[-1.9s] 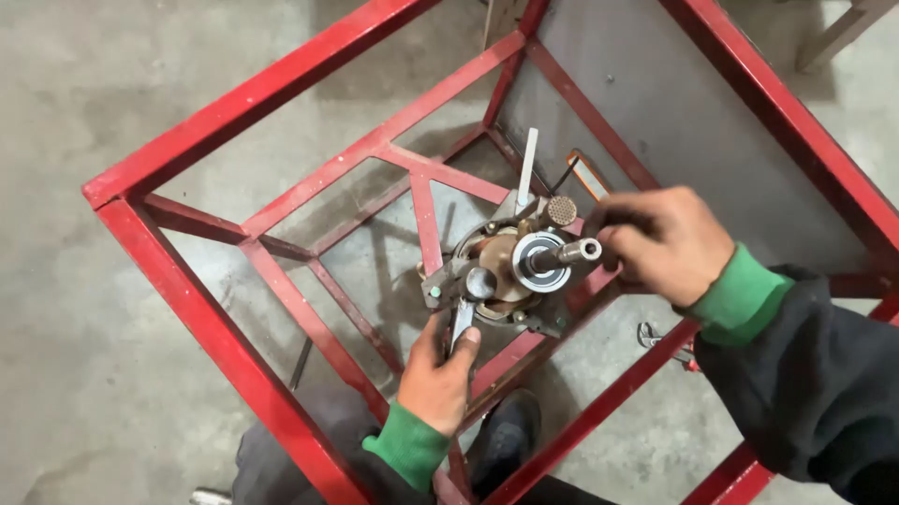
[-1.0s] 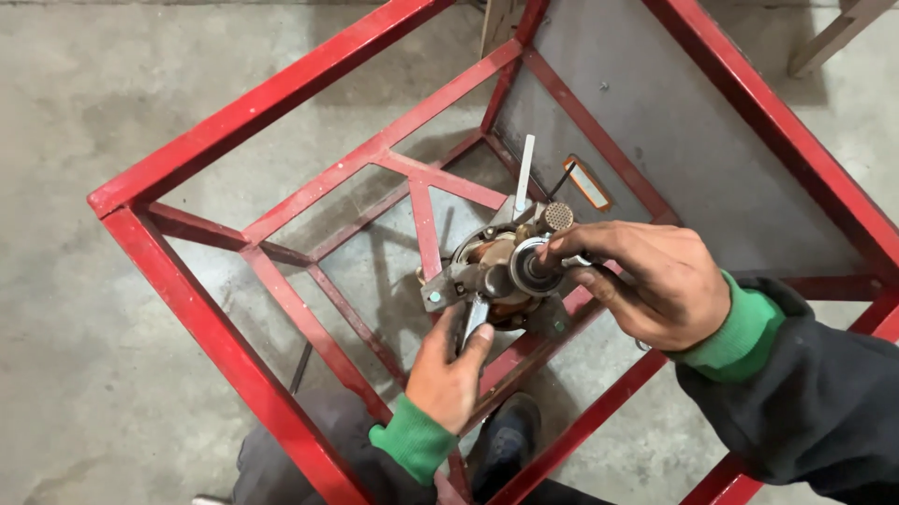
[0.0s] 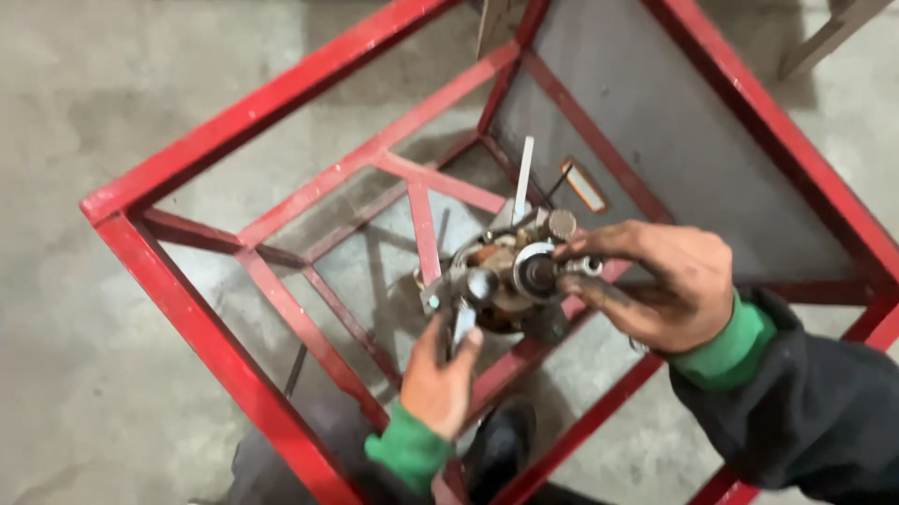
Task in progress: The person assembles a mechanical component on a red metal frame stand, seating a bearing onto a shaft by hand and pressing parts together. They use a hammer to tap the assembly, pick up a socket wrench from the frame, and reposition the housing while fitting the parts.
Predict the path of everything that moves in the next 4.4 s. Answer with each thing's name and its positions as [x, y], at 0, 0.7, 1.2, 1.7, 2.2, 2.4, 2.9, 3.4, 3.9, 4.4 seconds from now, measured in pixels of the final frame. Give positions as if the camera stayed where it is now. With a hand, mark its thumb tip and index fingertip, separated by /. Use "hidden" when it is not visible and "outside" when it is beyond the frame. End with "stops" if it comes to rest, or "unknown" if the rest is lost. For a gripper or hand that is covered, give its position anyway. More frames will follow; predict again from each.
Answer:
steel ball-peen hammer: [468, 306] [465, 306] [471, 308] [463, 315] [474, 318] [484, 313] [483, 320] [480, 316] [482, 315] [483, 327]
left hand: [471, 333]/[441, 314] [471, 334]/[461, 312] [480, 332]/[470, 315] [467, 341]/[447, 320] [480, 347]/[465, 325] [492, 340]/[475, 313] [487, 349]/[470, 317] [486, 343]/[472, 317] [489, 341]/[474, 318] [488, 354]/[475, 321]
right hand: [578, 275]/[583, 241] [569, 289]/[569, 234] [568, 287]/[582, 250] [579, 285]/[572, 249] [568, 290]/[583, 245] stops

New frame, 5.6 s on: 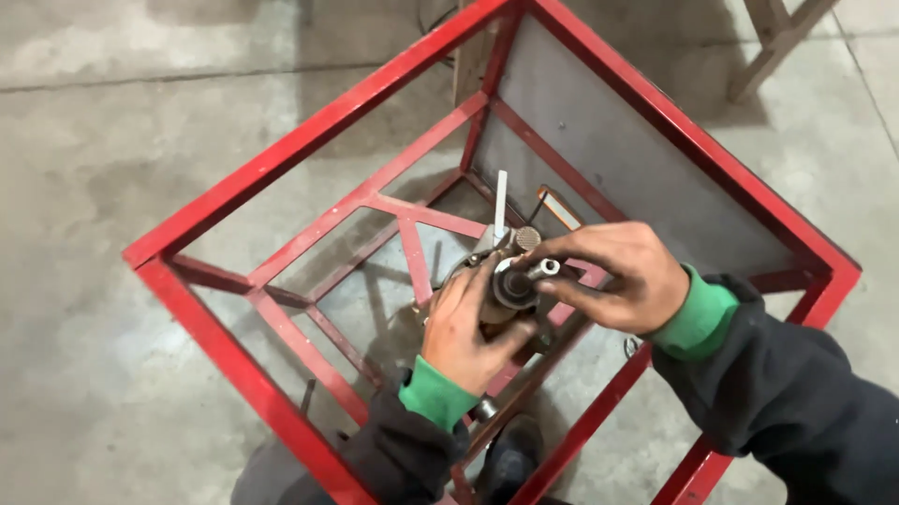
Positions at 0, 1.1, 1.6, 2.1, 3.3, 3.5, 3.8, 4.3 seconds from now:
right hand: [550, 287]/[534, 255] [609, 276]/[564, 225] [562, 279]/[541, 249] [548, 286]/[553, 247] [546, 286]/[524, 253] [541, 284]/[538, 246] [545, 285]/[532, 252] [545, 286]/[523, 250]

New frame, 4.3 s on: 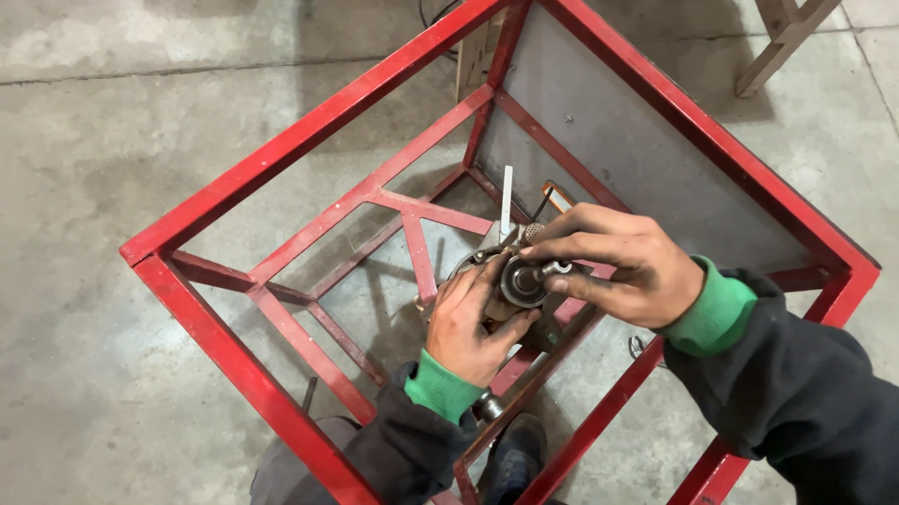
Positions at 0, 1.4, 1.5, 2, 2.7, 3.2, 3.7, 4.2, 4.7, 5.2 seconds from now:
left hand: [533, 318]/[505, 249] [530, 320]/[506, 249] [530, 319]/[506, 248] [532, 318]/[504, 250] [511, 302]/[520, 305] [514, 302]/[521, 309] [515, 302]/[523, 307] [516, 302]/[524, 311] stops
right hand: [552, 288]/[530, 251] [567, 282]/[565, 245] [563, 285]/[568, 245] [555, 285]/[563, 244] [563, 288]/[551, 246] [556, 287]/[546, 241] [557, 286]/[557, 241] [566, 289]/[560, 246] [568, 289]/[556, 242] [568, 290]/[562, 250]

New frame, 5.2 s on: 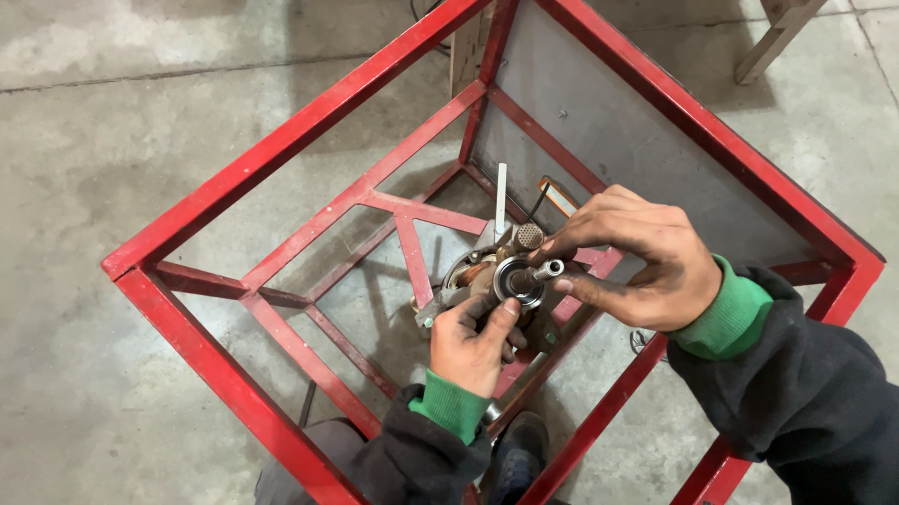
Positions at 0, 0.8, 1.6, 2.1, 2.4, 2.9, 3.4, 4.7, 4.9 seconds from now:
steel ball-peen hammer: [493, 412] [493, 412] [493, 412] [493, 412] [493, 412] [493, 412] [455, 407] [435, 319] [430, 323]
left hand: [512, 301]/[520, 312] [513, 301]/[520, 304] [514, 303]/[521, 303] [507, 302]/[517, 299] [504, 302]/[512, 313] [506, 300]/[512, 312] [465, 419]/[445, 381] [462, 323]/[441, 300] [446, 322]/[427, 297]
right hand: [564, 287]/[556, 247] [558, 292]/[545, 250] [559, 291]/[560, 251] [556, 292]/[562, 252] [553, 293]/[567, 255] [555, 273]/[535, 262] [550, 276]/[531, 265] [532, 284]/[516, 273] [534, 283]/[517, 272]

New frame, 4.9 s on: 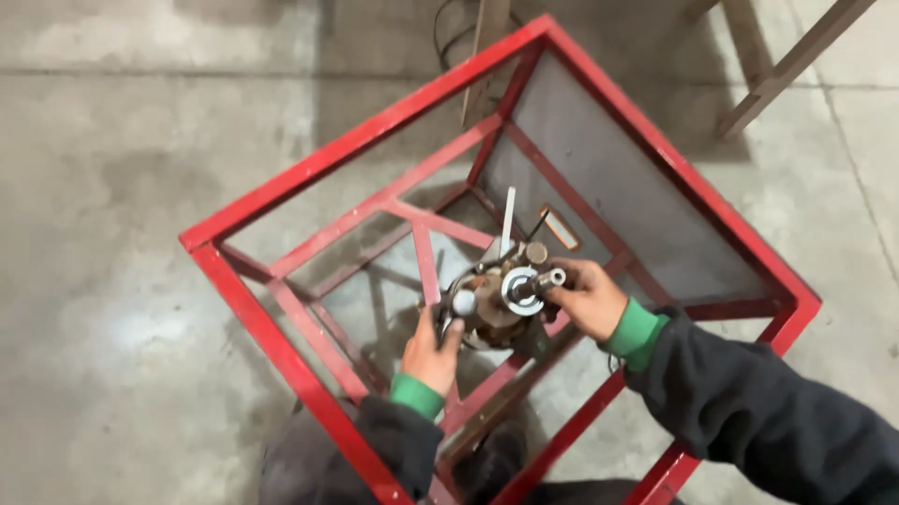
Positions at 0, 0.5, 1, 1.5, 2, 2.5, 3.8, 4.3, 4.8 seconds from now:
steel ball-peen hammer: [452, 314] [449, 384] [482, 389] stops
left hand: [461, 319]/[444, 297] [449, 402]/[436, 375] [459, 416]/[434, 374] [539, 306]/[515, 244] [542, 308]/[517, 248] [535, 317]/[514, 248] stops
right hand: [542, 290]/[527, 279] [579, 261]/[562, 243] [570, 274]/[519, 244] [566, 276]/[535, 249] [570, 267]/[542, 244] [572, 281]/[532, 250] [571, 283]/[538, 236] [569, 286]/[538, 230] [569, 280]/[541, 228]

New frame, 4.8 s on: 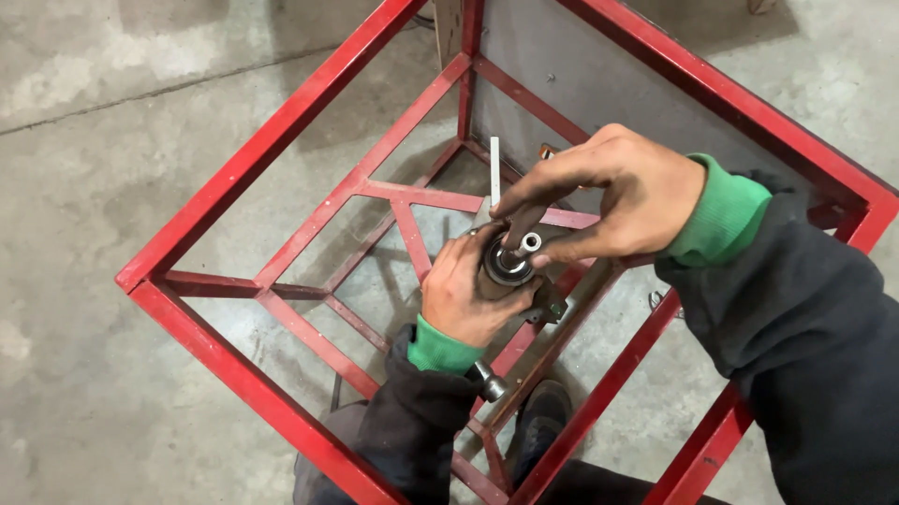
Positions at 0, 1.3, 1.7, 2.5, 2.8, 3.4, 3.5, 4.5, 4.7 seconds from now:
left hand: [531, 294]/[496, 224] [488, 268]/[492, 270] [493, 268]/[498, 277] stops
right hand: [544, 263]/[499, 208] [555, 266]/[509, 237] [548, 267]/[530, 236] [537, 275]/[545, 239] [554, 271]/[507, 230] [546, 268]/[489, 196] [541, 271]/[493, 191] [557, 256]/[494, 216] [560, 264]/[520, 239]

